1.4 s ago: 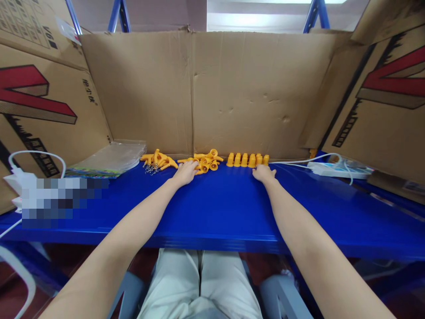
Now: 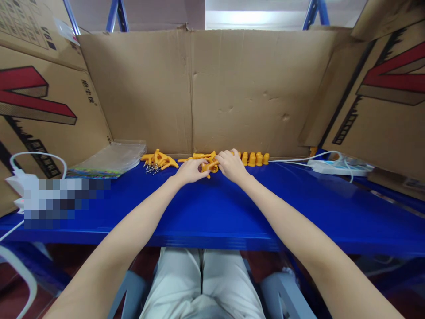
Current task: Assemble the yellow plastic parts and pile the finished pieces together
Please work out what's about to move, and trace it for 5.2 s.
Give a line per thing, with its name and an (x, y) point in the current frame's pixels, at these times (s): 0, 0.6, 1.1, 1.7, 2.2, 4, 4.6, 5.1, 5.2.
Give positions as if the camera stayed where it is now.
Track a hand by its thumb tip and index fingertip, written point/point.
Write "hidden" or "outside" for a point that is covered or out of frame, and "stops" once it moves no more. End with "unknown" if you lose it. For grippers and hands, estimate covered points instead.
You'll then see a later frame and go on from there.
yellow branched plastic stem: (205, 167) (204, 162) (204, 164) (203, 167) (203, 166) (168, 160) (169, 165) stops
yellow bell-shaped plastic cap: (218, 161) (218, 159) (219, 162) (219, 162) (219, 161) (267, 162) (263, 161) (259, 160) (259, 160)
left hand: (209, 170)/(207, 163) (203, 168)/(201, 161) (203, 169)/(201, 163) (205, 172)/(202, 174) (202, 171)/(200, 167) (174, 161)/(175, 157) (196, 175)/(196, 172) stops
right hand: (219, 161)/(217, 162) (217, 161)/(215, 161) (216, 166)/(214, 164) (219, 164)/(214, 163) (222, 163)/(217, 160) (265, 164)/(266, 162) (260, 168)/(258, 167) (257, 169)/(255, 166) (256, 169)/(255, 166)

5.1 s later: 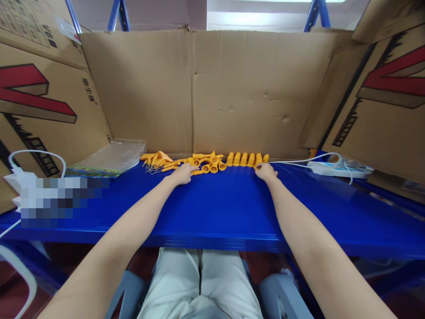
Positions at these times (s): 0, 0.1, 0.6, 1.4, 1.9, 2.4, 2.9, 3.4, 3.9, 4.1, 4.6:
yellow branched plastic stem: (195, 172) (195, 172) (195, 167) (207, 166) (205, 166) (204, 165) (204, 165) (202, 166) (189, 160) (176, 152) (170, 158)
yellow bell-shaped plastic cap: (205, 168) (205, 168) (205, 168) (219, 164) (218, 163) (219, 162) (220, 162) (218, 164) (221, 159) (228, 158) (236, 167)
left hand: (192, 175)/(198, 171) (193, 175)/(197, 171) (197, 166)/(196, 168) (218, 171)/(217, 171) (206, 169)/(206, 162) (205, 170)/(203, 165) (204, 170)/(202, 164) (202, 169)/(200, 163) (187, 163)/(189, 159) (177, 158)/(180, 152) (177, 164)/(172, 161)
right hand: (256, 170)/(254, 167) (256, 170)/(255, 167) (244, 164)/(243, 159) (221, 162)/(215, 163) (218, 163)/(215, 162) (220, 163)/(216, 160) (222, 164)/(216, 162) (219, 166)/(215, 164) (221, 162)/(220, 158) (225, 158)/(227, 157) (234, 165)/(236, 165)

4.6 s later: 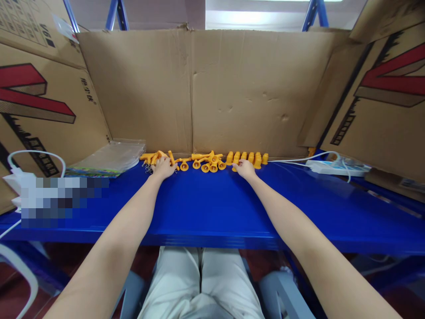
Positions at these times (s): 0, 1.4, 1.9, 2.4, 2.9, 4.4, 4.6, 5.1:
yellow bell-shaped plastic cap: (235, 167) hidden hidden hidden hidden hidden hidden (228, 160)
yellow branched plastic stem: (198, 156) (198, 157) (197, 156) (210, 158) (200, 156) (193, 159) (179, 152) (163, 150)
yellow bell-shaped plastic cap: (211, 156) (211, 156) (211, 156) (221, 155) (211, 153) (217, 154) (229, 149) (243, 163)
left hand: (176, 163)/(172, 161) (178, 166)/(171, 159) (178, 166)/(172, 158) (180, 165)/(175, 159) (201, 160)/(201, 149) (192, 162)/(192, 158) (180, 158)/(183, 154) (179, 160)/(167, 146)
right hand: (233, 164)/(235, 164) (212, 160)/(211, 156) (211, 159)/(211, 157) (216, 157)/(216, 154) (209, 156)/(203, 151) (218, 155)/(215, 152) (227, 148)/(229, 148) (241, 161)/(242, 162)

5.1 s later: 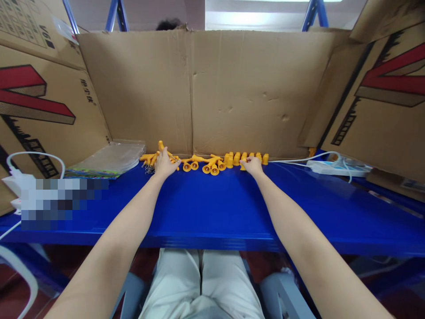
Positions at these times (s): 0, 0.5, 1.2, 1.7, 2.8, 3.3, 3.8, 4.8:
yellow bell-shaped plastic cap: (244, 164) (238, 162) stops
yellow branched plastic stem: (187, 160) (187, 160) (187, 160) (187, 160) (189, 155) (198, 161) stops
yellow bell-shaped plastic cap: (195, 166) (195, 166) (195, 166) (195, 165) (204, 158) (212, 162) stops
left hand: (179, 160)/(167, 147) (175, 164)/(165, 153) (168, 166)/(168, 157) (169, 166)/(170, 157) (185, 161)/(181, 147) (196, 164)/(197, 157) (197, 166)/(197, 160) (197, 166)/(198, 161)
right hand: (241, 161)/(242, 162) (240, 163)/(239, 160) (232, 160)/(229, 159) (192, 163)/(191, 158) (204, 158)/(199, 152) (211, 165)/(208, 158) (210, 166)/(209, 162) (212, 166)/(211, 163)

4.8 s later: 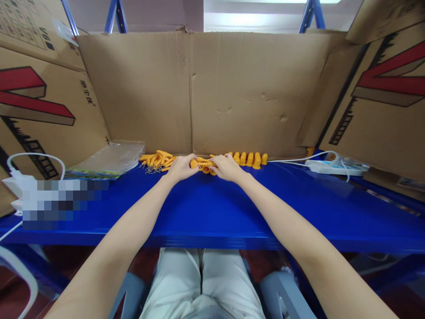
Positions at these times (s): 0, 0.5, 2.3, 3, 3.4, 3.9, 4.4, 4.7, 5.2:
yellow branched plastic stem: (198, 163) (198, 164) hidden (149, 158) stops
yellow bell-shaped plastic cap: (213, 163) (213, 164) (246, 162) stops
yellow branched plastic stem: hidden hidden hidden (211, 160) (208, 159) (208, 159) (203, 156) (205, 159) (197, 163)
yellow bell-shaped plastic cap: hidden hidden hidden hidden hidden (199, 159) (190, 151) (196, 152) (209, 161)
right hand: (211, 166)/(210, 163) (212, 167)/(211, 163) (245, 163)/(245, 160) (217, 160)/(215, 158) (207, 160)/(208, 159) (209, 159)/(207, 159) (203, 157)/(200, 155) (204, 161)/(199, 160) (209, 153)/(209, 159)

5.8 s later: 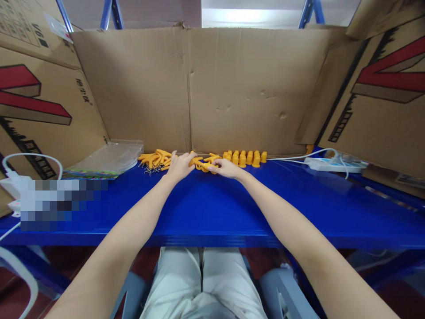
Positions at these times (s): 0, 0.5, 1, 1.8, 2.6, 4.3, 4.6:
yellow branched plastic stem: (197, 162) (198, 162) (197, 156) (196, 158) (196, 161) (157, 158) (156, 157)
yellow bell-shaped plastic cap: (212, 167) (215, 165) (214, 164) (214, 165) (213, 161) (216, 162) (234, 146)
left hand: (193, 163)/(197, 157) (194, 166)/(195, 155) (194, 158)/(197, 143) (195, 161)/(197, 148) (197, 164)/(196, 157) (164, 161)/(160, 157) (164, 166)/(159, 155)
right hand: (206, 167)/(211, 172) (211, 167)/(210, 165) (208, 164)/(209, 167) (208, 166)/(208, 168) (214, 163)/(210, 160) (211, 165)/(212, 163) (230, 145)/(232, 144)

